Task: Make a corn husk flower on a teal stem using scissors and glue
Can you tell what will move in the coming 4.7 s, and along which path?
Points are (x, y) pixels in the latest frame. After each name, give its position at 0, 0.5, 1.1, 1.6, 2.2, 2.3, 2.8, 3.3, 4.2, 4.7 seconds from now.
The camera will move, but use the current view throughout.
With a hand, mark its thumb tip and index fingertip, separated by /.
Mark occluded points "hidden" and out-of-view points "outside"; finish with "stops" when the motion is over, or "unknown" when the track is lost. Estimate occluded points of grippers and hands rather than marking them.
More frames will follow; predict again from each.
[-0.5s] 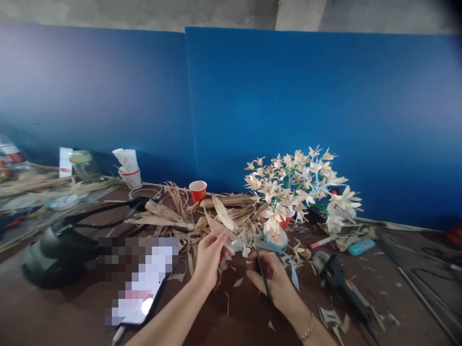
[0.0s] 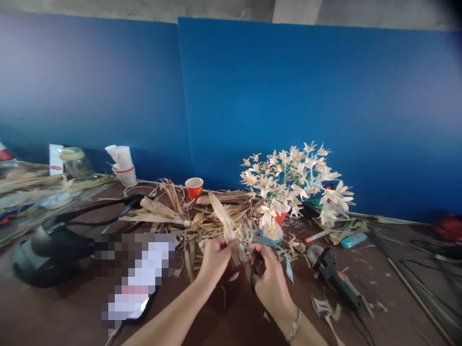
black-handled scissors: (253, 268) (254, 268) (260, 248) (267, 250) (267, 249) (267, 249) (270, 247) (267, 252) hidden hidden
pointed corn husk piece: (224, 222) (224, 222) (219, 216) (223, 219) (223, 216) (222, 216) (221, 213) stops
left hand: (239, 240)/(237, 253) (238, 238)/(237, 250) (227, 228)/(226, 234) (235, 240)/(234, 243) (233, 237)/(233, 241) (233, 233)/(231, 239) (222, 234)/(222, 222) (234, 247)/(238, 248) (239, 270)/(244, 273) (247, 256)/(248, 258)
right hand: (251, 266)/(248, 252) (248, 264)/(245, 253) (270, 259)/(260, 248) (265, 257)/(259, 249) (263, 254)/(261, 244) (262, 253)/(262, 246) (266, 254)/(273, 247) (273, 260)/(271, 252) (263, 277)/(257, 279) (256, 264)/(244, 260)

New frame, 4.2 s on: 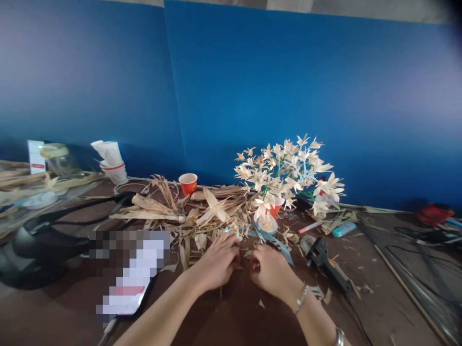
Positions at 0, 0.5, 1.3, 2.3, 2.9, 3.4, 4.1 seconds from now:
left hand: (235, 262)/(240, 264) (242, 248)/(243, 250) (241, 247)/(244, 251) (238, 245)/(241, 251) (230, 243)/(232, 249) (223, 261)/(230, 265) (240, 254)/(246, 249)
right hand: (258, 268)/(253, 270) (252, 255)/(239, 252) (250, 253)/(247, 250) (257, 248)/(256, 248) (252, 255)/(249, 261) (249, 265)/(244, 263) (251, 249)/(249, 255)

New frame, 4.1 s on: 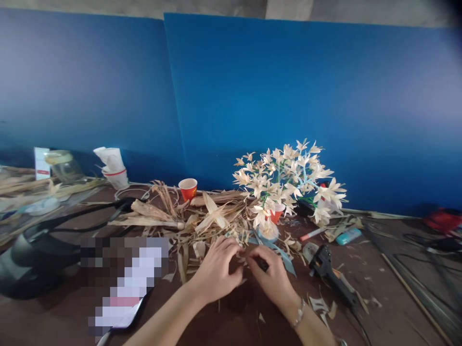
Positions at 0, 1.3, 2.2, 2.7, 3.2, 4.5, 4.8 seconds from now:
left hand: (239, 264)/(245, 258) (241, 259)/(240, 265) (234, 255)/(233, 261) (240, 257)/(240, 264) (235, 262)/(234, 268) (239, 262)/(245, 258) (240, 260)/(243, 264)
right hand: (251, 258)/(248, 265) (251, 260)/(251, 268) (252, 256)/(251, 264) (250, 257)/(250, 265) (259, 266)/(257, 267) (252, 262)/(251, 266) (252, 263)/(248, 262)

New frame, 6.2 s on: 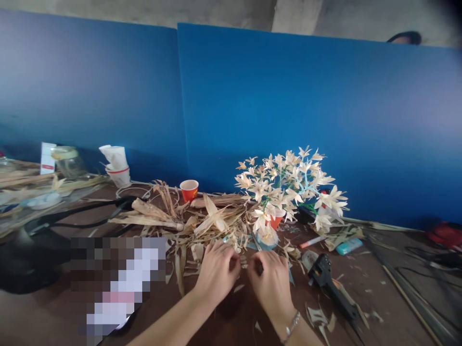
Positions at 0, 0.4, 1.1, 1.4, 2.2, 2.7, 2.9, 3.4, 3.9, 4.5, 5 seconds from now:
small corn husk petal: (244, 265) (244, 261) hidden hidden (243, 257) (246, 254) (245, 260) (247, 259) (244, 259) (244, 254) hidden
left hand: (235, 259)/(237, 264) (239, 261)/(238, 266) (233, 257)/(234, 263) (235, 263)/(235, 270) (240, 257)/(242, 263) (242, 259)/(244, 261) (241, 258)/(243, 262) (240, 262)/(247, 263) (239, 262)/(242, 265) (237, 260)/(239, 262) (234, 255)/(235, 258)
right hand: (253, 263)/(251, 266) (251, 264)/(250, 271) (254, 266)/(252, 267) (256, 265)/(253, 270) (250, 262)/(248, 265) (251, 260)/(248, 265) (251, 260)/(247, 267) (251, 259)/(246, 268) (251, 264)/(247, 268) (254, 262)/(251, 252) (254, 260)/(254, 267)

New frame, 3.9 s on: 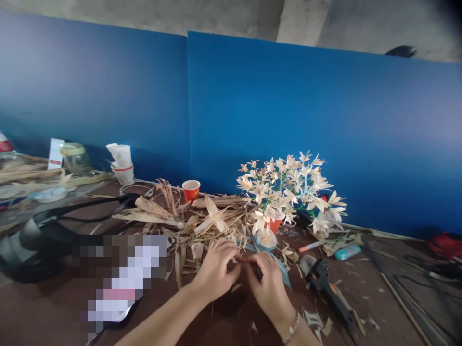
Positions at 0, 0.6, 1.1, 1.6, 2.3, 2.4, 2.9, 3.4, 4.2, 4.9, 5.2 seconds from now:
left hand: (238, 262)/(241, 265) (236, 260)/(238, 262) (233, 255)/(234, 258) (234, 255)/(235, 261) (234, 265)/(241, 262) (235, 262)/(241, 261) (241, 260)/(241, 264) (240, 261)/(242, 265) (239, 262)/(240, 268) (239, 260)/(239, 266) (228, 248)/(230, 251)
right hand: (250, 264)/(246, 268) (253, 263)/(249, 253) (253, 260)/(252, 267) (257, 260)/(255, 265) (257, 265)/(251, 267) (255, 267)/(249, 269) (252, 262)/(248, 263) (251, 262)/(247, 263) (250, 264)/(247, 267) (250, 263)/(247, 265) (257, 260)/(253, 264)

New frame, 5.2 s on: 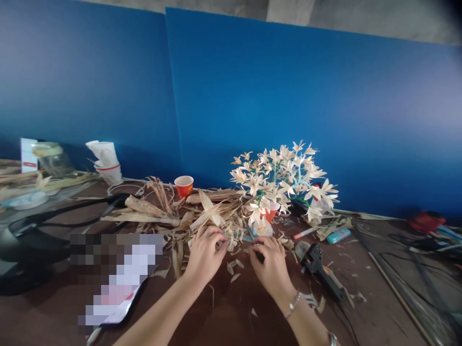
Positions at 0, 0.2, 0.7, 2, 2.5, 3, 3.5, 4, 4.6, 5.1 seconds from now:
long thin corn husk strip: hidden hidden hidden hidden (221, 207) (219, 206) (215, 211) (216, 209) (184, 257) hidden
left hand: (226, 241)/(227, 244) (228, 253)/(235, 256) (223, 241)/(226, 243) (211, 227)/(223, 218) (205, 214)/(211, 214) (218, 222)/(219, 223) (216, 218)/(216, 217) (214, 222)/(216, 226) (187, 205)/(186, 209) (177, 205)/(177, 205)
right hand: (254, 250)/(250, 254) (250, 256)/(248, 261) (249, 256)/(247, 259) (221, 211)/(219, 212) (217, 208)/(212, 217) (223, 211)/(217, 210) (221, 221)/(217, 223) (225, 222)/(220, 226) (216, 265)/(214, 270) (224, 229)/(221, 206)

